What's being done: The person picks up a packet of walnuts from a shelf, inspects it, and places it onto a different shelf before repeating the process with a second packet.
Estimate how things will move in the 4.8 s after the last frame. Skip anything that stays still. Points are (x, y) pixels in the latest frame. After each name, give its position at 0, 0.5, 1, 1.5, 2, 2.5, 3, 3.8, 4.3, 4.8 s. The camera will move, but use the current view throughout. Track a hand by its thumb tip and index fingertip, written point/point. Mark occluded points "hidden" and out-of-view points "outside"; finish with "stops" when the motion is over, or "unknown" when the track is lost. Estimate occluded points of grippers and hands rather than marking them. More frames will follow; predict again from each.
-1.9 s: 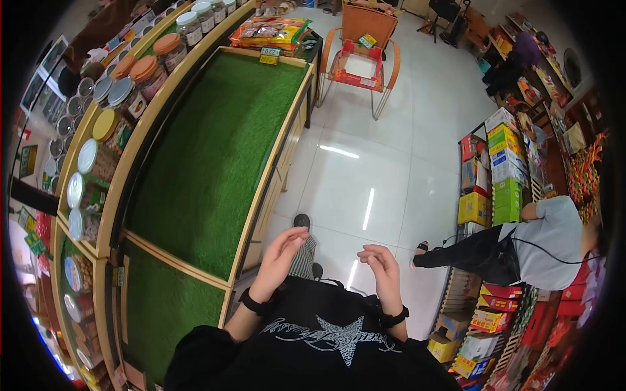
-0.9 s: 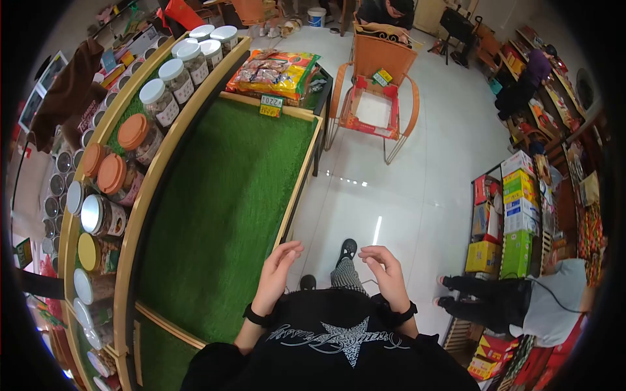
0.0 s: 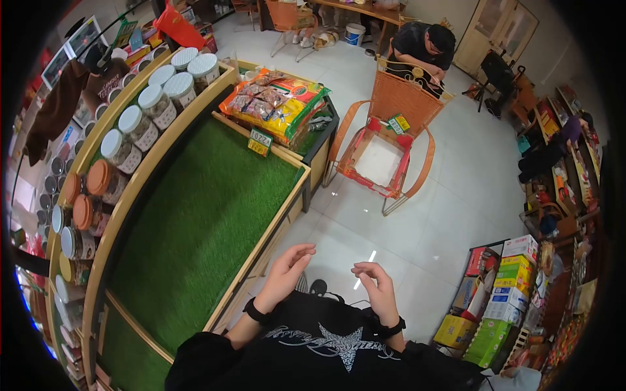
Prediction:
pink and blue walnut packet: (257, 109) (257, 109) (257, 109) (257, 109) (257, 107) (270, 120) (279, 123) (277, 223) (338, 335) (318, 375)
left hand: (308, 258)/(312, 248) (279, 162)/(284, 155) (249, 147)/(252, 144) (253, 121)/(253, 121) (263, 121)/(263, 124) (269, 125)/(268, 130) (286, 130)/(284, 134) (305, 228)/(286, 236) (359, 333)/(346, 334) (335, 374)/(326, 375)
right hand: (361, 275)/(357, 266) (337, 181)/(334, 175) (305, 141)/(301, 138) (283, 106)/(279, 106) (271, 110)/(265, 103) (280, 111)/(280, 114) (286, 112)/(288, 117) (287, 201)/(280, 211) (342, 320)/(334, 329) (324, 366)/(318, 367)

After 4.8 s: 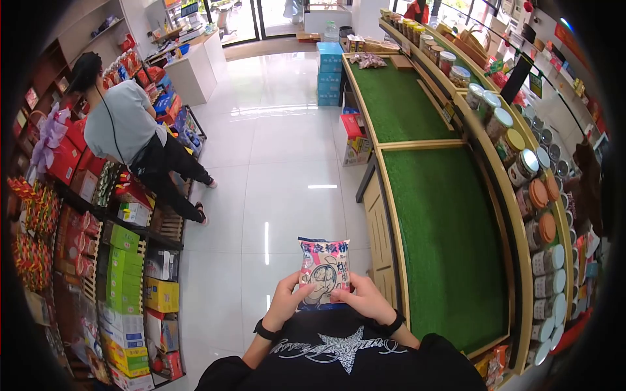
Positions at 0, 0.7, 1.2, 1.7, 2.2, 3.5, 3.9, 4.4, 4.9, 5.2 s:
pink and blue walnut packet: (324, 273) (357, 187) (339, 126) (313, 98) (323, 71) (322, 39) (316, 38) (327, 27) (339, 29) (349, 29)
left hand: (313, 286)/(316, 276) (354, 202)/(351, 200) (335, 134)/(335, 134) (308, 106)/(309, 108) (320, 75)/(321, 81) (317, 39)/(319, 42) (312, 38)/(313, 41) (323, 25)/(324, 26) (335, 26)/(337, 27) (345, 26)/(347, 28)
right hand: (333, 293)/(331, 282) (367, 194)/(363, 194) (344, 132)/(341, 131) (316, 102)/(315, 103) (324, 74)/(323, 77) (318, 41)/(318, 43) (313, 38)/(313, 40) (328, 26)/(329, 27) (341, 29)/(342, 31) (349, 28)/(351, 30)

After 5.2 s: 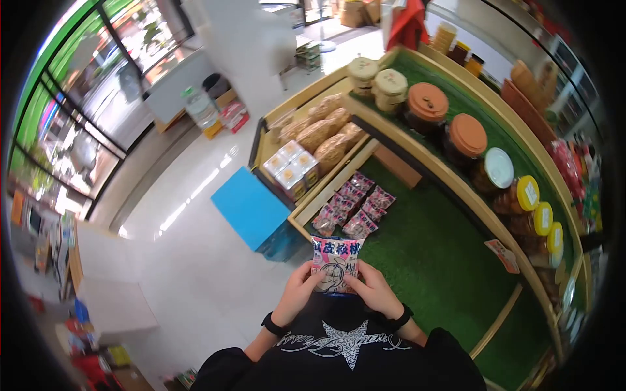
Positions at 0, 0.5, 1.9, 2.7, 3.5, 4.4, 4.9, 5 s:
pink and blue walnut packet: (335, 265) (343, 243) (341, 239) (341, 239) hidden hidden hidden hidden
left hand: (323, 274)/(326, 266) (333, 242)/(333, 227) (335, 250)/(335, 248) outside outside outside outside outside
right hand: (345, 280)/(346, 269) (349, 250)/(365, 237) (365, 278)/(363, 274) outside outside unknown

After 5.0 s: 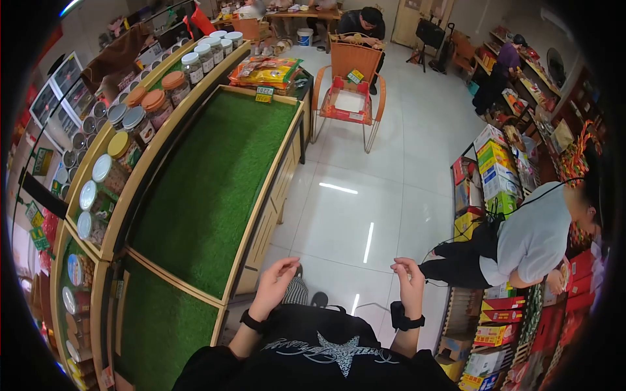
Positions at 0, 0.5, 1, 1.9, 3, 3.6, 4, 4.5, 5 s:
left hand: (294, 269)/(297, 260) (288, 190)/(292, 183) (266, 156)/(269, 152) (319, 101)/(319, 100) (273, 70)/(273, 70) (268, 64)/(265, 65) (256, 67)/(256, 71) (251, 73)/(251, 82) (252, 70)/(255, 79)
right hand: (400, 265)/(397, 261) (386, 189)/(384, 185) (345, 151)/(344, 150) (368, 93)/(366, 93) (313, 60)/(311, 62) (287, 51)/(284, 52) (266, 56)/(262, 61) (258, 65)/(255, 70) (254, 65)/(251, 71)

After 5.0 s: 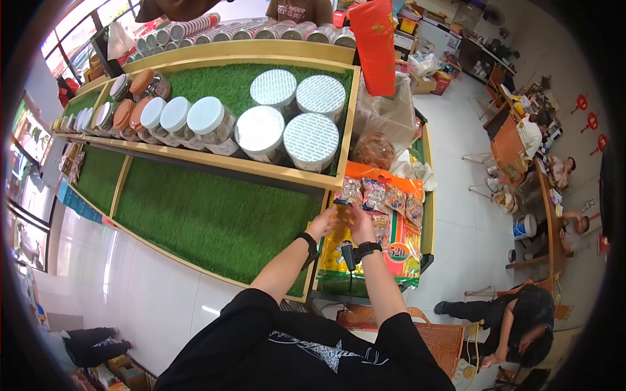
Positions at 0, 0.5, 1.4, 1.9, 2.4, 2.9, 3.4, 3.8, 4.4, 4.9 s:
pink and blue walnut packet: (349, 193) (331, 246) (224, 305) (152, 348) (131, 354) (97, 306) (91, 281) (71, 269) (61, 270) (51, 242)
left hand: (333, 207)/(335, 213) (323, 239)/(324, 244) (205, 308)/(211, 301) (147, 358)/(148, 350) (128, 359)/(130, 355) (93, 313)/(94, 308) (82, 285)/(87, 284) (65, 273)/(68, 273) (56, 272)/(58, 271) (49, 243)/(50, 242)
right hand: (357, 205)/(351, 202) (350, 267)/(341, 261) (223, 311)/(226, 305) (146, 352)/(146, 347) (122, 355)/(120, 347) (90, 305)/(96, 301) (84, 279)/(90, 279) (68, 275)/(72, 274) (58, 274)/(61, 272) (48, 244)/(49, 243)

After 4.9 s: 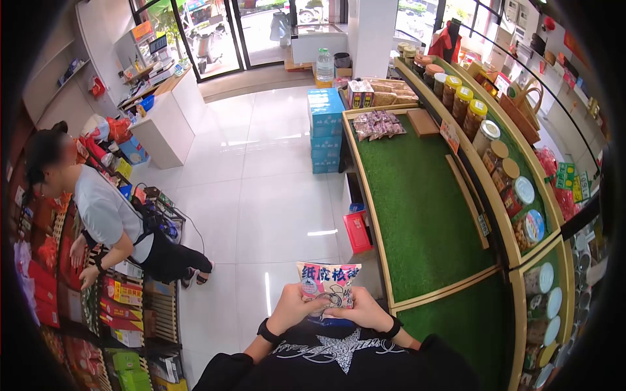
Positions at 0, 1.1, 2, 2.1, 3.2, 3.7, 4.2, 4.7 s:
pink and blue walnut packet: (328, 289) (305, 162) (309, 113) (325, 103) (368, 87) (362, 129) (363, 136) (368, 135)
left hand: (326, 300)/(325, 292) (302, 169)/(305, 166) (303, 117)/(305, 118) (318, 104)/(318, 104) (363, 83)/(367, 86) (361, 124)/(362, 127) (361, 133)/(365, 134) (364, 133)/(370, 133)
right hand: (327, 313)/(326, 299) (301, 170)/(304, 165) (309, 110)/(313, 114) (325, 103)/(329, 107) (367, 87)/(375, 89) (362, 129)/(365, 132) (363, 138)/(367, 142) (367, 133)/(375, 138)

